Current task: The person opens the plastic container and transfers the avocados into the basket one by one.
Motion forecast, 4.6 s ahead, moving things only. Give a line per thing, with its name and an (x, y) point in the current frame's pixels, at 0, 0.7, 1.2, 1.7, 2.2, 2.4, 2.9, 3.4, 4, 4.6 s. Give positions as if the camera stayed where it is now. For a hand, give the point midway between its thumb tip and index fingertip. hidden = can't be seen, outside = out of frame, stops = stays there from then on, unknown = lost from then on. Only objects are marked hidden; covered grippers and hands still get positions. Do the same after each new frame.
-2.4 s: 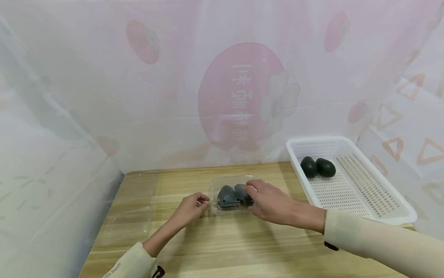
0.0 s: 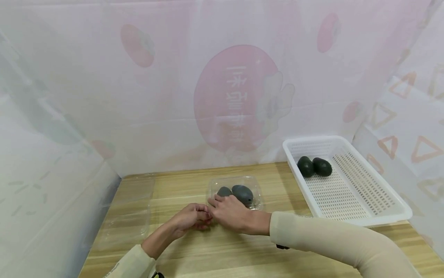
left hand: (206, 216) (206, 215) (207, 214) (208, 215) (207, 215) (206, 214) (204, 201) (207, 195) (210, 193) (213, 194)
right hand: (207, 210) (205, 210) (210, 203) (218, 192) (226, 185) (228, 181) (230, 169) (232, 159) (232, 150) (236, 145)

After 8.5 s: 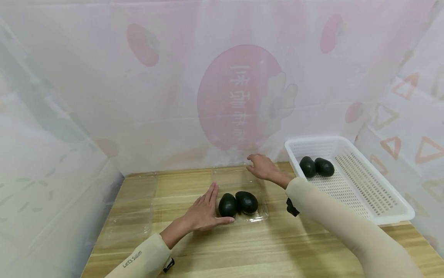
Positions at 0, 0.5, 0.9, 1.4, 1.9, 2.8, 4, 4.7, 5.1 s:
right hand: (241, 162) (234, 169) (234, 176) (234, 194) (238, 203) (237, 206) (234, 209) (235, 206) (235, 203)

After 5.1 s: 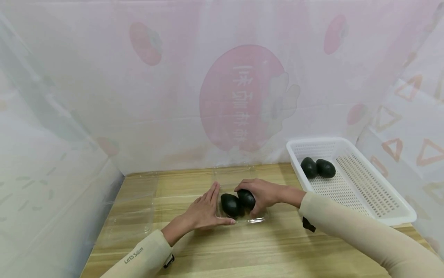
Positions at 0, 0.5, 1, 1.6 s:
dark green avocado: (246, 199) (247, 192) (251, 187) (260, 182)
right hand: (236, 203) (237, 195) (239, 192) (247, 186)

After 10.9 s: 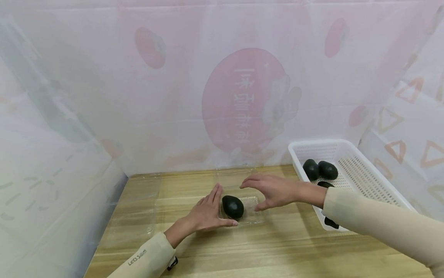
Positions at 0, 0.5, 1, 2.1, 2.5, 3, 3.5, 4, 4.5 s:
right hand: (241, 197) (233, 201) (229, 205) (228, 207) (231, 207) (229, 209) stops

